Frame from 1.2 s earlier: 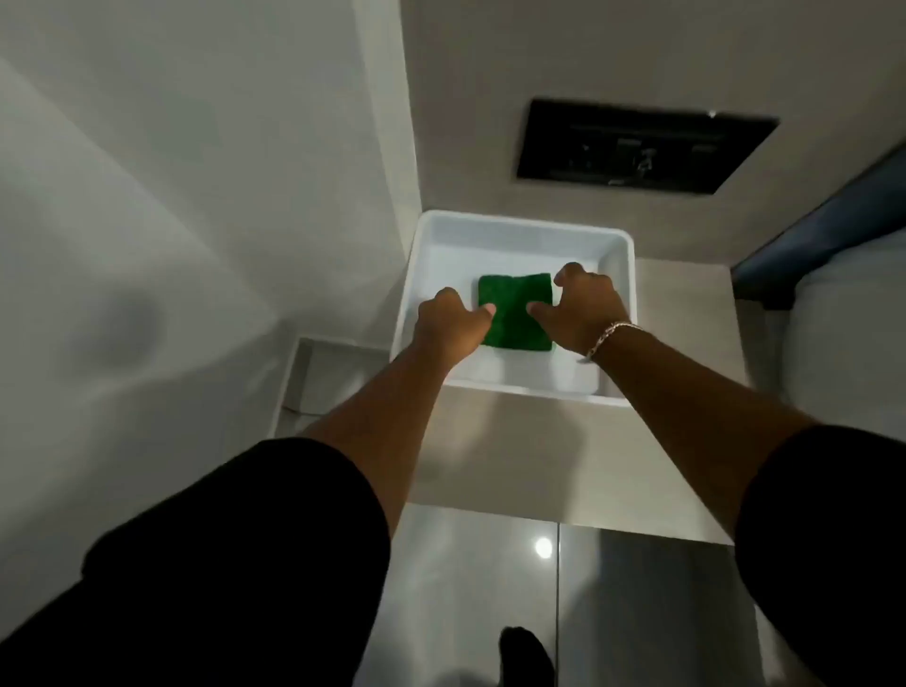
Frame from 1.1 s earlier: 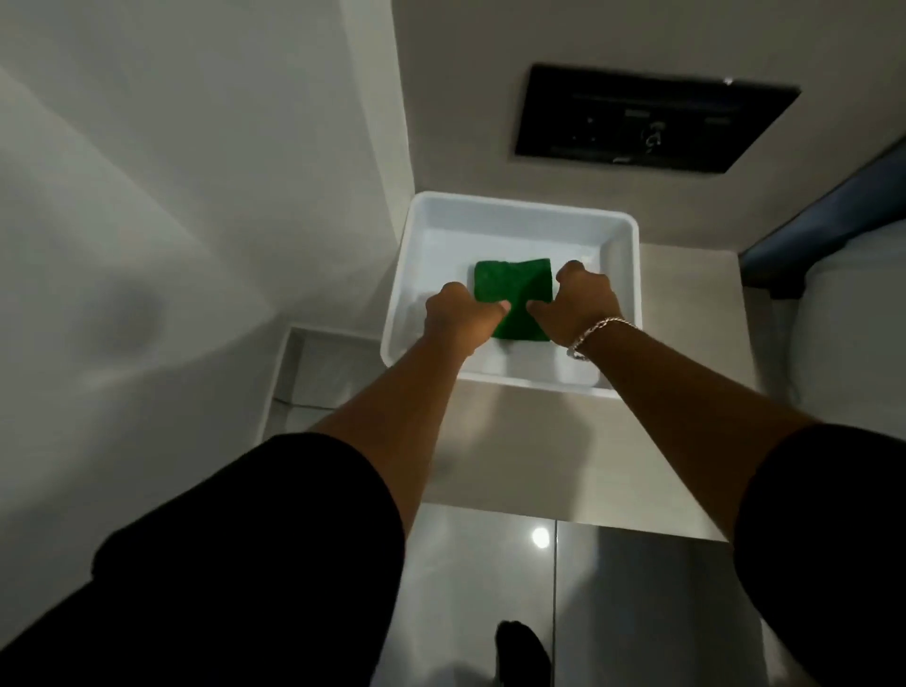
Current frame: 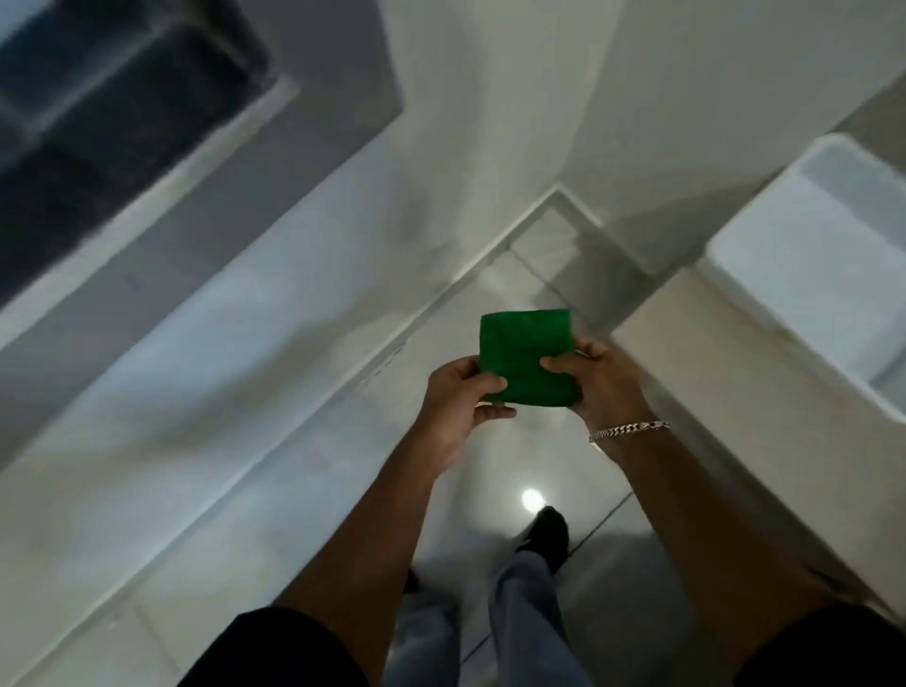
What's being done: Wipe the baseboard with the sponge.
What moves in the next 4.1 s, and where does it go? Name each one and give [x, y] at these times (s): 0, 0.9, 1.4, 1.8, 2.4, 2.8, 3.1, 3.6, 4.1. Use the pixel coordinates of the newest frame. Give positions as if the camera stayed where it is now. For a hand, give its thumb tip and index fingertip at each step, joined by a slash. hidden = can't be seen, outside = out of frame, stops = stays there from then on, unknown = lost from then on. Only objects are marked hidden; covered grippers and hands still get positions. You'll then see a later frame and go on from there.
green sponge: [527, 357] [416, 361] [394, 367] [414, 349] [398, 358] [380, 385] [360, 399] [370, 388] [356, 402]
left hand: [499, 381]/[510, 369] [362, 434]/[323, 429] [358, 444]/[319, 435] [354, 446]/[317, 437] [355, 446]/[318, 437] [354, 452]/[316, 441] [347, 458]/[309, 447] [349, 458]/[314, 443] [350, 459]/[316, 442]
right hand: [541, 370]/[544, 343] [396, 391]/[402, 362] [375, 378]/[401, 352] [401, 356]/[422, 336] [390, 371]/[404, 347] [378, 393]/[386, 368] [341, 411]/[360, 387] [358, 402]/[373, 376] [344, 417]/[355, 391]

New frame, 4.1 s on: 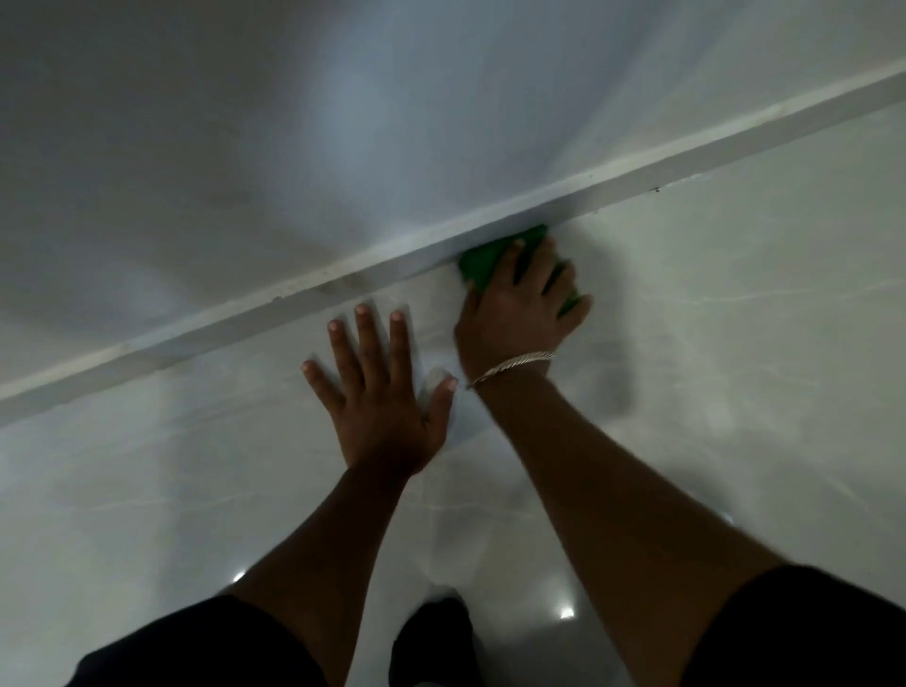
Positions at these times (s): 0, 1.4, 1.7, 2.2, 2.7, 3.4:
green sponge: [512, 269] [681, 200] [614, 237] [452, 271] [719, 177] [619, 244]
left hand: [448, 379]/[393, 317] [439, 387]/[390, 323] [438, 388]/[390, 326] [442, 388]/[392, 323] [438, 389]/[391, 324] [638, 197]/[622, 231]
right hand: [476, 289]/[520, 246] [658, 220]/[701, 185] [604, 257]/[629, 210] [440, 268]/[459, 263] [698, 184]/[725, 179] [648, 232]/[650, 179]

